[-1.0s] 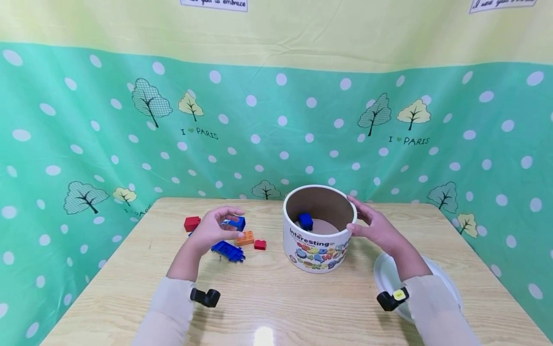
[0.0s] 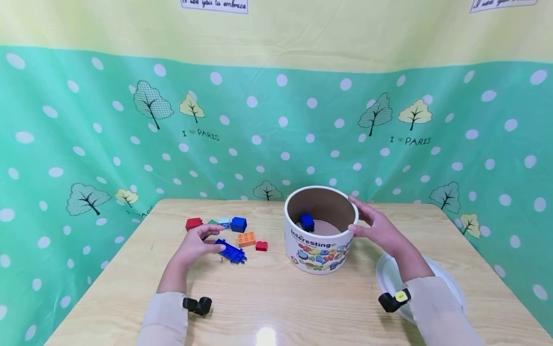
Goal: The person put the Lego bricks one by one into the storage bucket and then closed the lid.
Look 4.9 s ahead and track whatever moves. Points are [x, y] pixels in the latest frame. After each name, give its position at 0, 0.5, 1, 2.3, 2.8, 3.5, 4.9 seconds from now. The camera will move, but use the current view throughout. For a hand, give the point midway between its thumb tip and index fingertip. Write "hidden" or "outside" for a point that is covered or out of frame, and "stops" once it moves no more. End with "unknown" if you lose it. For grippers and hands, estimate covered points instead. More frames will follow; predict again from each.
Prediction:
long blue Lego chassis piece: [232, 253] [232, 253] [228, 252] [231, 250] [236, 236] [245, 226] [298, 203]
left hand: [219, 239] [216, 242] [218, 250] [217, 248] [223, 236] [231, 227] [289, 200]

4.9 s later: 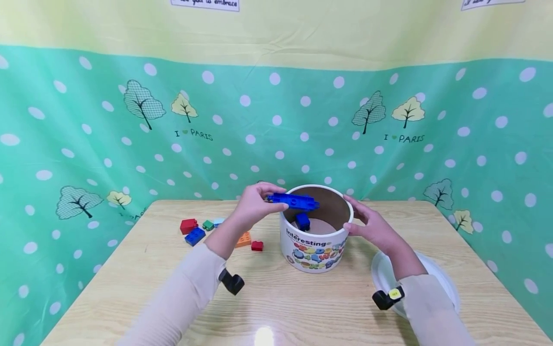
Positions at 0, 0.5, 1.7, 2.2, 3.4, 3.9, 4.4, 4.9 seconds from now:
long blue Lego chassis piece: [293, 202] [302, 198] [303, 205] [319, 230] stops
left hand: [284, 199] [295, 194] [300, 187] [295, 186] [253, 205] [232, 224] [230, 233] [236, 241]

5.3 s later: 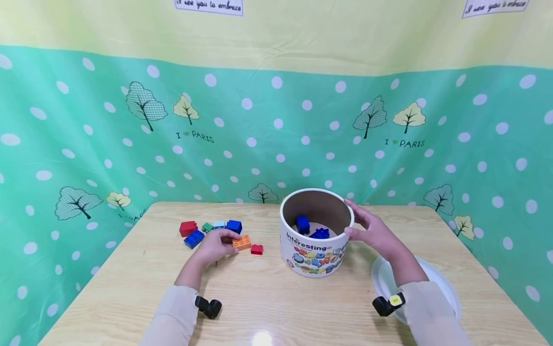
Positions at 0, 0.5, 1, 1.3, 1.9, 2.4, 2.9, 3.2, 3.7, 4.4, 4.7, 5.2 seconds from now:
orange Lego brick: [242, 242] [241, 239] [243, 234] [246, 229] [255, 210] [270, 197] [289, 193] [298, 191] [309, 189] [308, 193] [309, 196] [327, 226]
left hand: [235, 246] [233, 241] [234, 238] [237, 231] [247, 213] [262, 199] [280, 192] [290, 191] [301, 189] [300, 192] [301, 194] [297, 190]

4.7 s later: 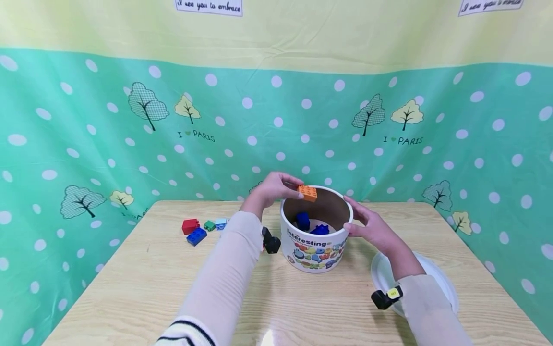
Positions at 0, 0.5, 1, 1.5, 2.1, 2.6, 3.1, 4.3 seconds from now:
orange Lego brick: [308, 193] [326, 223] stops
left hand: [300, 191] [297, 187] [283, 192] [270, 199] [263, 219] [258, 233] [255, 243] [254, 244]

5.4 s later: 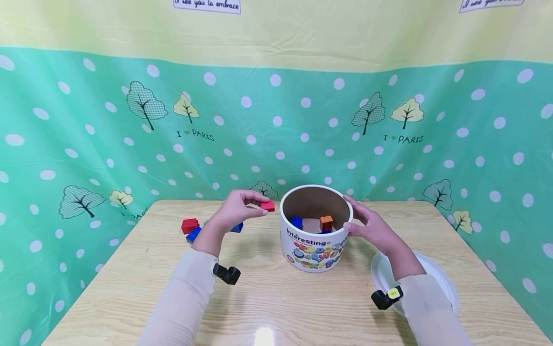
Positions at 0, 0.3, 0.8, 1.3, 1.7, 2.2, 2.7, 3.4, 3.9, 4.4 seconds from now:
small red Lego brick: [268, 206] [274, 198] [291, 188] [305, 182] [313, 181] [313, 184] [313, 228] stops
left hand: [265, 208] [272, 200] [289, 190] [303, 183] [311, 182] [311, 185] [306, 183] [285, 190] [272, 194] [260, 201]

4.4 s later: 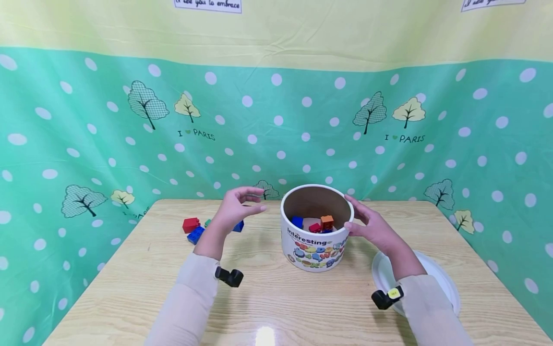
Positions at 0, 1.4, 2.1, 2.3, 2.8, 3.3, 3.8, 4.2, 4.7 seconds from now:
flat blue Lego brick: [195, 235] [195, 235] [195, 235] [195, 235] [196, 234] [197, 240] [209, 232] [220, 225] [240, 219]
left hand: [261, 200] [211, 216] [183, 230] [184, 233] [189, 237] [190, 241] [201, 235] [212, 229] [233, 223]

